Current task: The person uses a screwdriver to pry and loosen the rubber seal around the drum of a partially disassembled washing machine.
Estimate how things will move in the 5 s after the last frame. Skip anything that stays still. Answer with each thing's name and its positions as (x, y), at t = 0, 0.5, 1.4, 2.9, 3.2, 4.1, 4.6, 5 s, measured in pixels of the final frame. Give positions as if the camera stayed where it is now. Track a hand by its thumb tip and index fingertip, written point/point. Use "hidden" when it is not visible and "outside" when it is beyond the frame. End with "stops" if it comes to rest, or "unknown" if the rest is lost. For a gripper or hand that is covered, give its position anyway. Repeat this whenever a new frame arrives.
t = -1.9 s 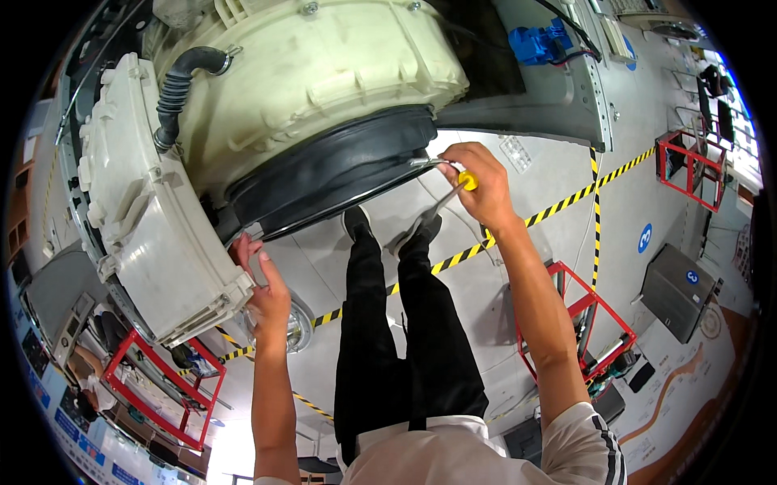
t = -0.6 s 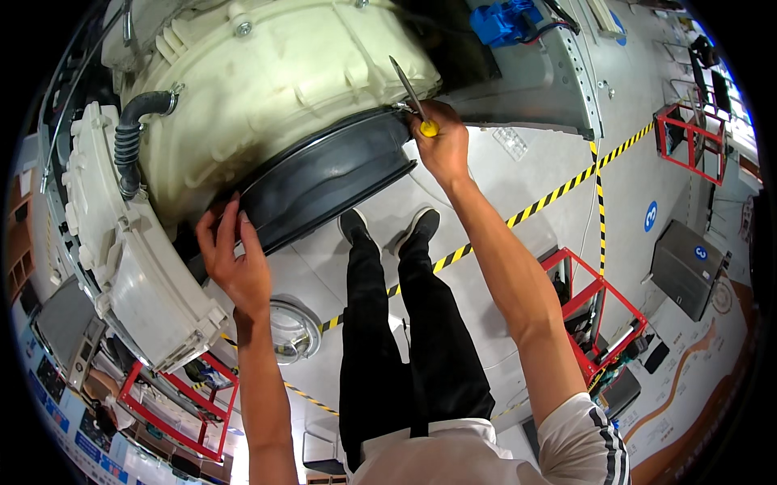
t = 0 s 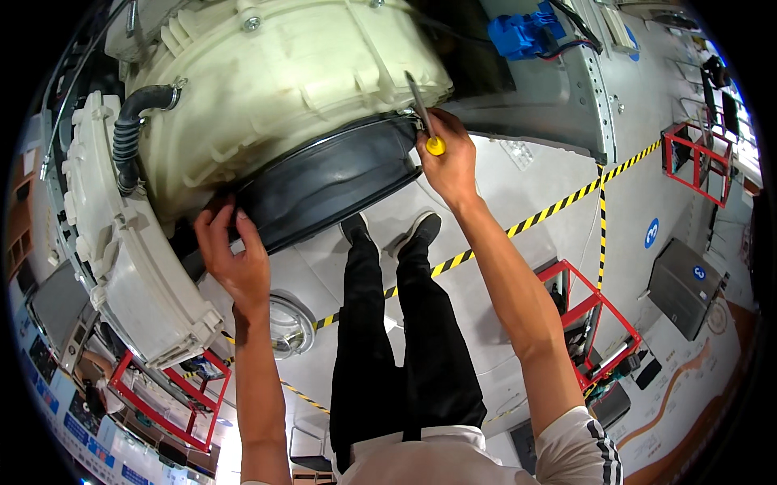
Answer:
metal wire clamp ring: (316, 143) (315, 143) (316, 145) (334, 135) (327, 139) (330, 139) (327, 138) (322, 135)
left hand: (239, 213)/(229, 203) (231, 211)/(226, 202) (226, 214)/(221, 207) (256, 201)/(259, 181) (240, 214)/(237, 200) (239, 208)/(237, 198) (230, 207)/(227, 198) (224, 205)/(220, 196)
right hand: (423, 139)/(420, 108) (422, 150)/(413, 109) (421, 147)/(417, 108) (417, 151)/(420, 114) stops

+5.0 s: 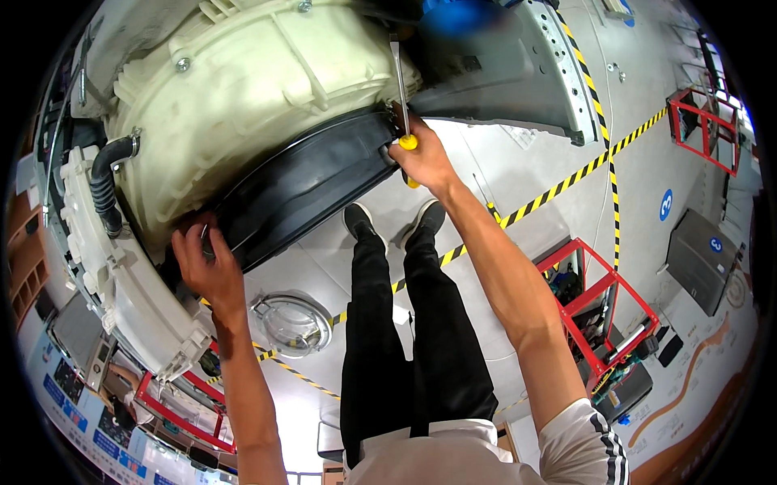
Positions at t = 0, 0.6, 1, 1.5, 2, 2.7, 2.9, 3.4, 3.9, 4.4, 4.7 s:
yellow and black flathead screwdriver: (406, 124) (395, 143) (391, 140) (399, 154) (383, 159) (377, 154) (380, 150) (376, 143) (393, 134) (421, 117) (415, 111)
metal wire clamp ring: (294, 145) (288, 150) (292, 149) (286, 155) (278, 163) (271, 165) (266, 163) (254, 151) (261, 150) (241, 142) (233, 153)
left hand: (209, 226)/(203, 219) (212, 228)/(209, 221) (210, 230)/(206, 222) (216, 234)/(209, 224) (215, 239)/(207, 231) (211, 235)/(207, 226) (208, 238)/(203, 230) (203, 235)/(198, 224) (225, 247)/(210, 227) (223, 246)/(194, 234) (208, 248)/(182, 231)
right hand: (393, 147)/(395, 109) (395, 159)/(393, 117) (394, 154)/(389, 109) (398, 160)/(378, 113) (406, 160)/(372, 114) (402, 162)/(364, 115) (402, 160)/(363, 113) (392, 153)/(353, 110) (404, 146)/(370, 104) (415, 131)/(381, 99) (404, 122)/(377, 97)

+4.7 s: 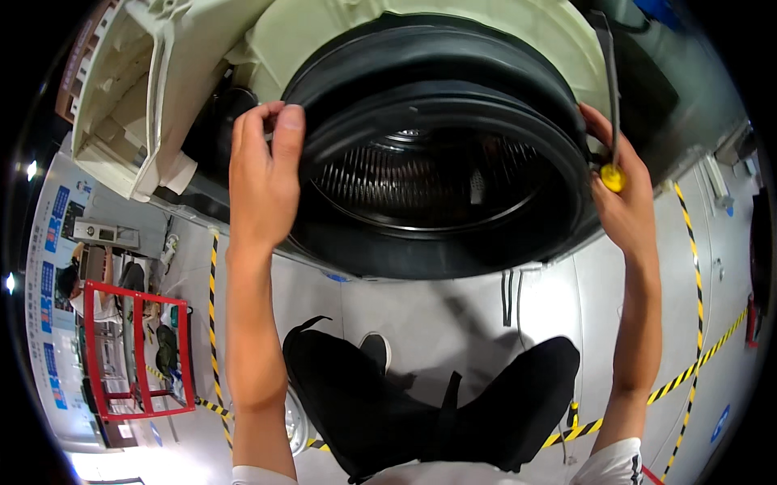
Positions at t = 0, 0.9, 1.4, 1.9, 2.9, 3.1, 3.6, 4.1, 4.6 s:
yellow and black flathead screwdriver: (614, 152) (544, 252) (534, 209) (550, 210) (548, 182) (553, 181) (529, 217) (507, 228) (508, 220)
metal wire clamp ring: (431, 27) (535, 123) (521, 121) (530, 125) (540, 129) (541, 128) (532, 120) (512, 110) (514, 110)
left hand: (290, 111)/(278, 107) (262, 66)/(242, 87) (253, 67)/(231, 98) (249, 73)/(235, 103) (252, 75)/(243, 105) (251, 79)/(246, 108) (229, 92)/(235, 109) (213, 88)/(217, 87) (204, 106)/(215, 99)
right hand: (594, 176)/(584, 110) (532, 244)/(533, 237) (534, 211)/(537, 209) (546, 201)/(548, 205) (549, 198)/(549, 188) (550, 193)/(552, 190) (523, 224)/(529, 218) (501, 232)/(503, 225) (504, 226)/(505, 225)

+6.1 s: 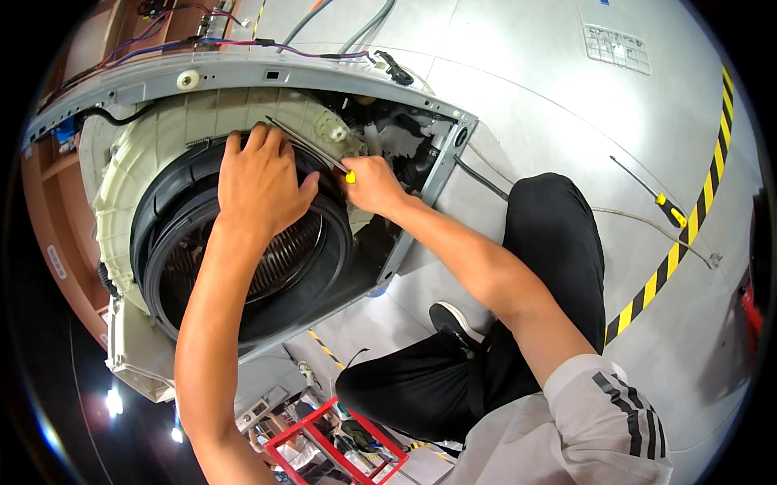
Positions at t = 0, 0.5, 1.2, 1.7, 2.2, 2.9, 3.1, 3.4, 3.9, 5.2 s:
yellow and black flathead screwdriver: (336, 166) (335, 159) (331, 150) (330, 147) (333, 152) (334, 159) (341, 162) (380, 233) (374, 284) (372, 273)
metal wire clamp ring: (218, 141) (217, 140) (217, 138) (215, 138) (220, 135) (224, 135) (224, 133) (232, 140) (328, 164) (332, 163)
left hand: (308, 177)/(279, 150) (304, 172)/(281, 147) (304, 170)/(281, 153) (304, 171)/(284, 154) (303, 172)/(286, 149) (311, 172)/(296, 158) (314, 170)/(300, 156) stops
right hand: (339, 177)/(344, 174) (332, 171)/(338, 168) (327, 163)/(333, 161) (326, 164)/(329, 163) (328, 166)/(333, 163) (335, 172)/(338, 170) (338, 175)/(341, 171) (370, 241)/(382, 233) (372, 276)/(367, 289) (362, 248)/(362, 277)

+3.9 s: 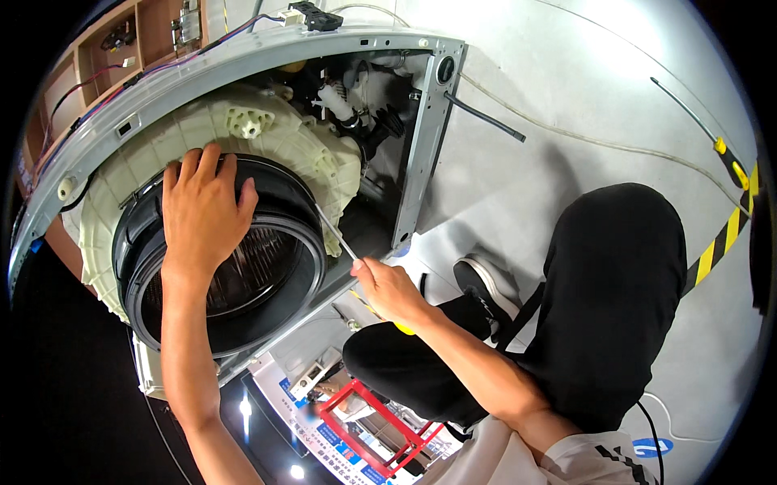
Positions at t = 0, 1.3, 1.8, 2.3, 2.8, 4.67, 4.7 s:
yellow and black flathead screwdriver: (364, 269) (358, 259) (364, 262) (362, 251) (388, 268) (341, 235) (340, 235)
metal wire clamp ring: (261, 160) (263, 158) (267, 160) (265, 160) (268, 165) (240, 157) (240, 157)
left hand: (242, 180)/(228, 160) (242, 178)/(226, 161) (241, 180)/(226, 160) (240, 179)/(232, 155) (246, 176)/(233, 157) (315, 241)/(316, 230) (315, 242)/(317, 231)
right hand: (358, 263)/(360, 274) (340, 233)/(348, 265) (350, 244)/(364, 276) (345, 232)/(359, 264) (370, 248)/(381, 279) (366, 270)/(350, 230) (366, 271)/(350, 231)

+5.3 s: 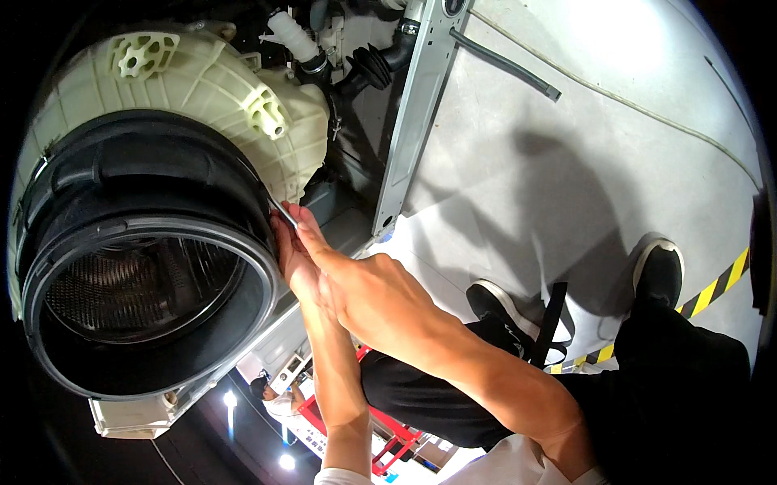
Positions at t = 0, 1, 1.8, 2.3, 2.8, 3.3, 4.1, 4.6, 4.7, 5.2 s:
yellow and black flathead screwdriver: (299, 228) (354, 251) (388, 286) (374, 286) (359, 272) (355, 263) (348, 261) (342, 246) (341, 245) (341, 290)
metal wire clamp ring: (164, 116) (100, 125) (164, 193) (217, 238) (213, 226) (217, 242) (217, 254) (199, 246) (188, 253) (172, 307)
left hand: (274, 223)/(280, 212) (284, 238)/(285, 218) (288, 232)/(285, 219) (270, 244)/(269, 234) (275, 228)/(270, 218) (281, 245)/(272, 234) (276, 252)/(271, 248) (284, 248)/(274, 242) (289, 256)/(278, 250) (230, 298)/(221, 300)
right hand: (331, 292)/(314, 225) (343, 254)/(317, 217) (366, 286)/(352, 238) (359, 291)/(352, 244) (347, 273)/(330, 234) (352, 264)/(330, 230) (349, 262)/(326, 233) (345, 254)/(326, 225) (347, 256)/(328, 226) (346, 297)/(321, 270)

